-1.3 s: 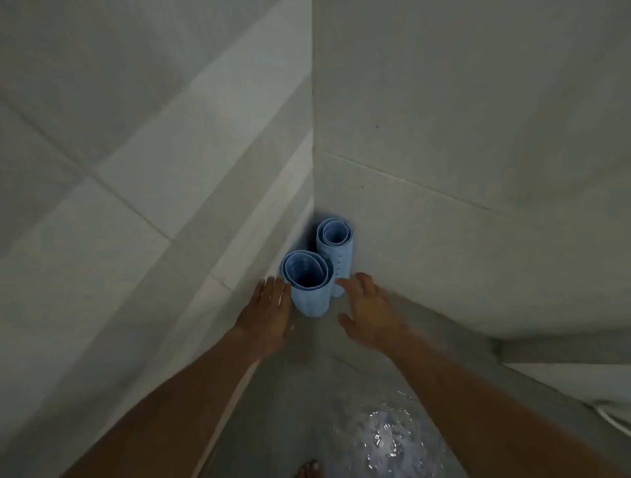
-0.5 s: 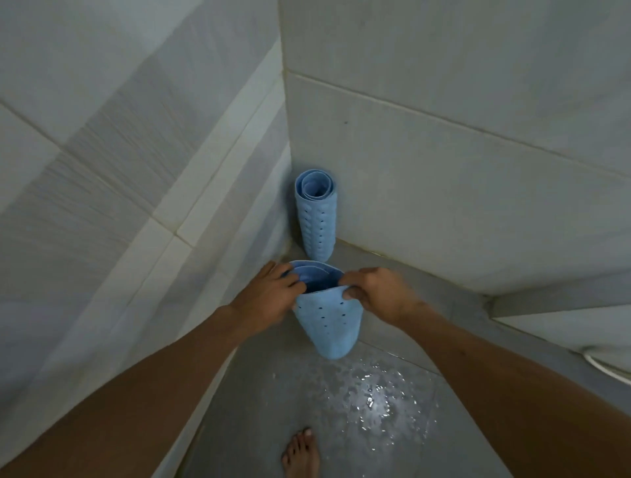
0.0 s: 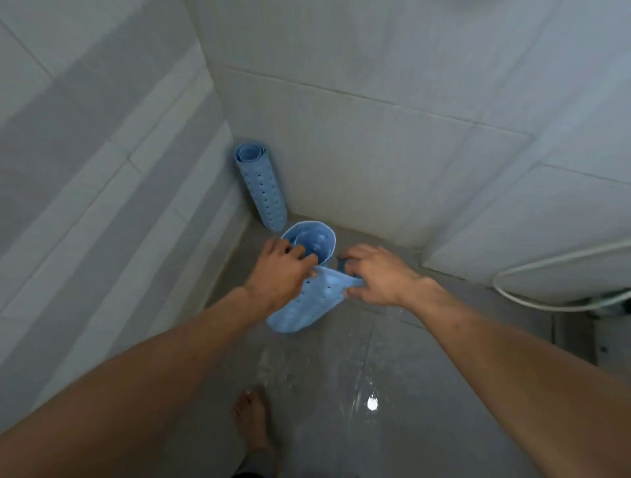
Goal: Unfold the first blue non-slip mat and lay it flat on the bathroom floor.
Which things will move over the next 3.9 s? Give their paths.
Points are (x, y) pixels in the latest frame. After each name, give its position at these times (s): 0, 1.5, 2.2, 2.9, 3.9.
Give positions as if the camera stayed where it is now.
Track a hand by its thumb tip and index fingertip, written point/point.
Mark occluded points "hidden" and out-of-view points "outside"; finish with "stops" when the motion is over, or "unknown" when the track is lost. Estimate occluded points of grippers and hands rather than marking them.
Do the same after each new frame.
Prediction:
blue non-slip bath mat: (312, 291) (360, 465) (349, 372) (360, 357) (350, 352)
left hand: (303, 276)/(303, 268) (251, 421)/(247, 408) (309, 305)/(303, 297) (320, 280)/(316, 278) (304, 337)/(291, 315)
right hand: (345, 293)/(345, 275) outside (427, 342)/(435, 335) (433, 325)/(442, 317) (335, 349)/(342, 333)

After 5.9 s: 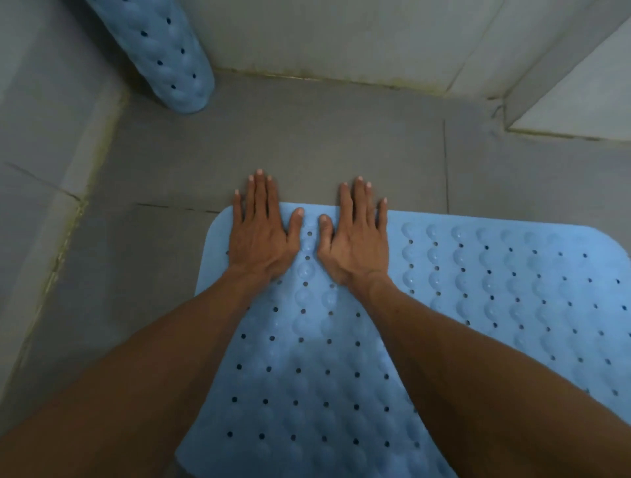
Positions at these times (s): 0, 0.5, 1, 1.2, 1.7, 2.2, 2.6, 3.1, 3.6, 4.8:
left hand: (297, 211)/(266, 180) (365, 241)/(331, 205) (539, 288)/(507, 245) (536, 288)/(507, 245) (537, 284)/(516, 239) (536, 286)/(506, 245) (401, 326)/(368, 289) (293, 345)/(261, 302) (297, 344)/(268, 299) (548, 357)/(507, 310)
right hand: (327, 217)/(350, 185) (427, 273)/(439, 234) (562, 290)/(572, 253) (558, 286)/(567, 253) (559, 283)/(577, 252) (555, 286)/(569, 255) (518, 309)/(536, 274) (325, 347)/(350, 302) (325, 344)/(352, 303) (585, 359)/(594, 316)

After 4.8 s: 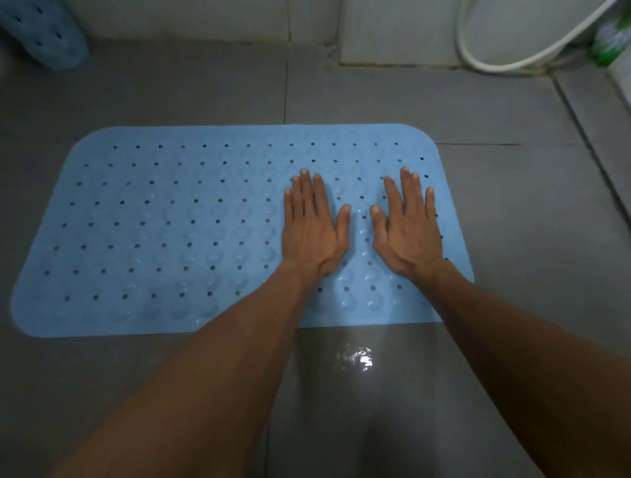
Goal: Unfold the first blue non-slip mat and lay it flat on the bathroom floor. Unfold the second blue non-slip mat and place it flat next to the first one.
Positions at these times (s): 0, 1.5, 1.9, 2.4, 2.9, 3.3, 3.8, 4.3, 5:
blue non-slip bath mat: (47, 32) (47, 32) (47, 32) (47, 32) (47, 32) (47, 32) outside outside outside
left hand: (344, 207)/(311, 176) (353, 218)/(325, 189) (278, 204)/(251, 172) unknown
right hand: (377, 207)/(392, 179) (379, 218)/(396, 190) (336, 205)/(357, 175) unknown

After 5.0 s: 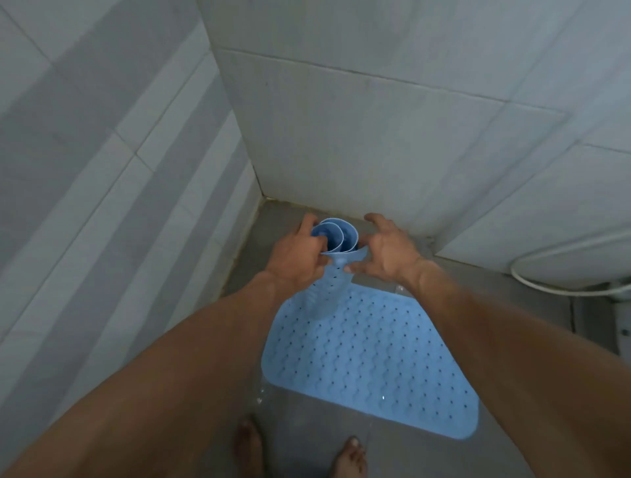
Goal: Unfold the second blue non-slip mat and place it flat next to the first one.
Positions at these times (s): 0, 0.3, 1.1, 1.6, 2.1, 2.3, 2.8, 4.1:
blue non-slip bath mat: (331, 268) (359, 324) (457, 422) (466, 461) outside outside (363, 471) outside
left hand: (326, 256)/(321, 250) (339, 310)/(334, 304) (377, 458)/(376, 433) outside outside outside (317, 390)/(310, 379) (299, 415)/(297, 388)
right hand: (346, 270)/(353, 248) (374, 316)/(391, 331) outside/(622, 459) outside outside outside (454, 429)/(460, 422) (416, 452)/(431, 433)

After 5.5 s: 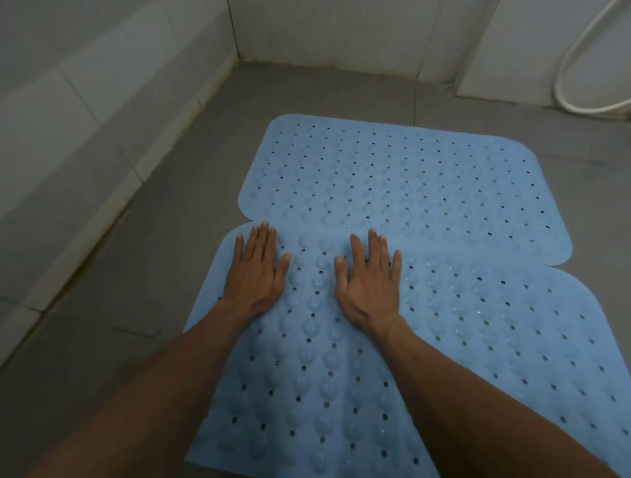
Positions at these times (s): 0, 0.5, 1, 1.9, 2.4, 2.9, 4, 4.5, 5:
left hand: (286, 256)/(270, 229) (302, 246)/(284, 218) (309, 252)/(291, 219) (403, 277)/(380, 243) (495, 286)/(467, 251) (488, 272)/(460, 238) (484, 288)/(456, 260) (480, 291)/(449, 265) (485, 289)/(454, 260)
right hand: (341, 258)/(359, 233) (328, 253)/(348, 239) (330, 254)/(354, 233) (452, 290)/(461, 265) (518, 283)/(527, 267) (507, 271)/(518, 256) (509, 290)/(518, 280) stops

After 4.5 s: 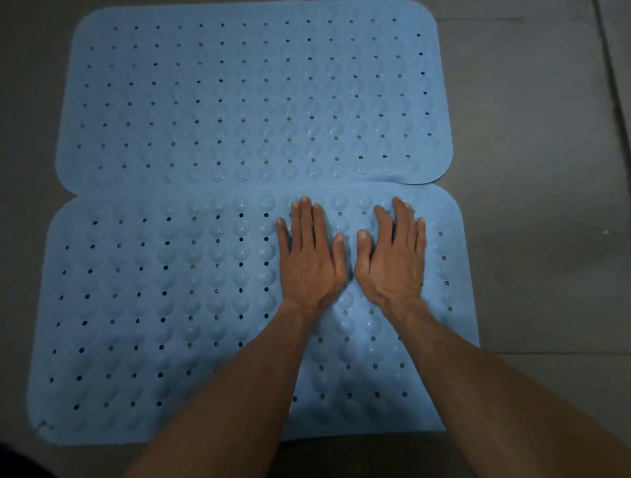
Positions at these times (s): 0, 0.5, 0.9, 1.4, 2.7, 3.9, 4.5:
left hand: (336, 237)/(311, 208) (337, 235)/(313, 203) (238, 293)/(218, 253) (118, 341)/(96, 304) (138, 331)/(117, 294) (354, 315)/(324, 279) (348, 313)/(320, 277)
right hand: (366, 231)/(385, 208) (368, 231)/(383, 210) (310, 271)/(331, 242) (167, 345)/(192, 309) (173, 324)/(196, 290) (397, 307)/(416, 285) (393, 308)/(411, 281)

